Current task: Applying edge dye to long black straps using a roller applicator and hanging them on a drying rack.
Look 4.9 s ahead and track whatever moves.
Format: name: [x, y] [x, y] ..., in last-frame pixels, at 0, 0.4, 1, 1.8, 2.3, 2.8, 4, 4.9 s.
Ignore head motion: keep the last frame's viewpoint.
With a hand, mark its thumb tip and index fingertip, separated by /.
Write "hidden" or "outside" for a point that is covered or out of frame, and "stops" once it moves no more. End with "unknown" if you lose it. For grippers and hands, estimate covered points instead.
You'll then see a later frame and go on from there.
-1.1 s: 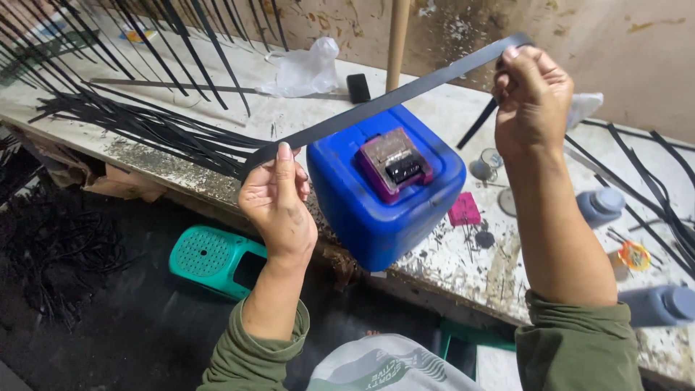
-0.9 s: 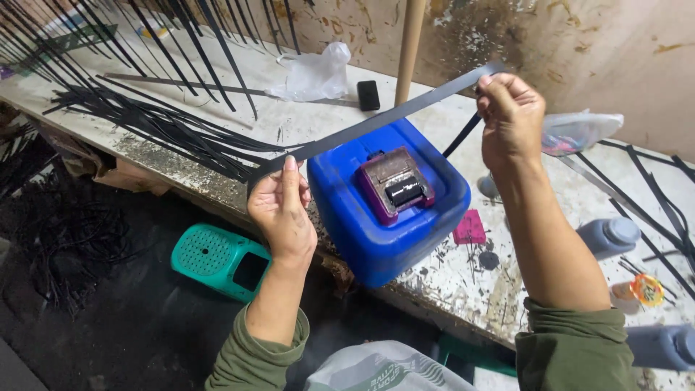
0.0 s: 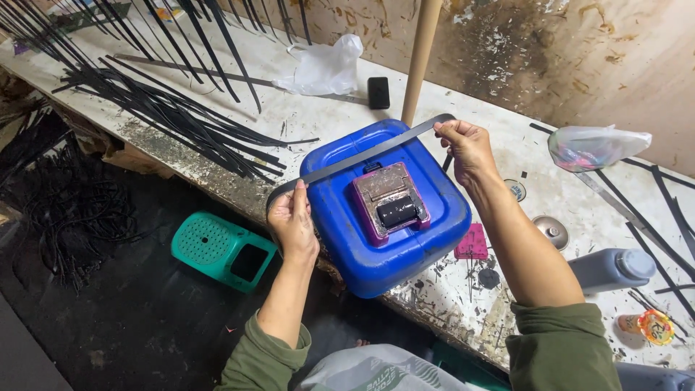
long black strap: [369, 153] [367, 159] [363, 161] [364, 157] [356, 162] [356, 162] hidden hidden
left hand: [300, 185]/[307, 190] [299, 188]/[304, 193] [299, 187]/[307, 198] [306, 191]/[316, 216] [246, 204]/[262, 226] [133, 245]/[149, 245] [76, 157]/[86, 163] outside
right hand: [433, 125]/[439, 130] [425, 137]/[430, 139] [420, 140]/[425, 144] [441, 132]/[448, 135] [361, 192]/[365, 194] [191, 241]/[195, 241] [107, 170]/[114, 175] [26, 130]/[38, 136]

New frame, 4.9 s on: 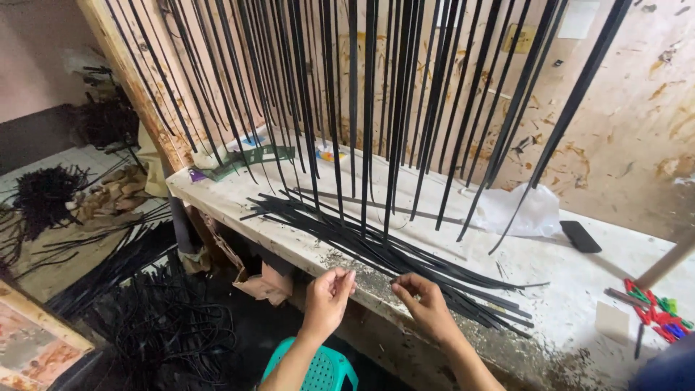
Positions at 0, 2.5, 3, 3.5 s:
left hand: [353, 275]/[353, 288] outside outside outside

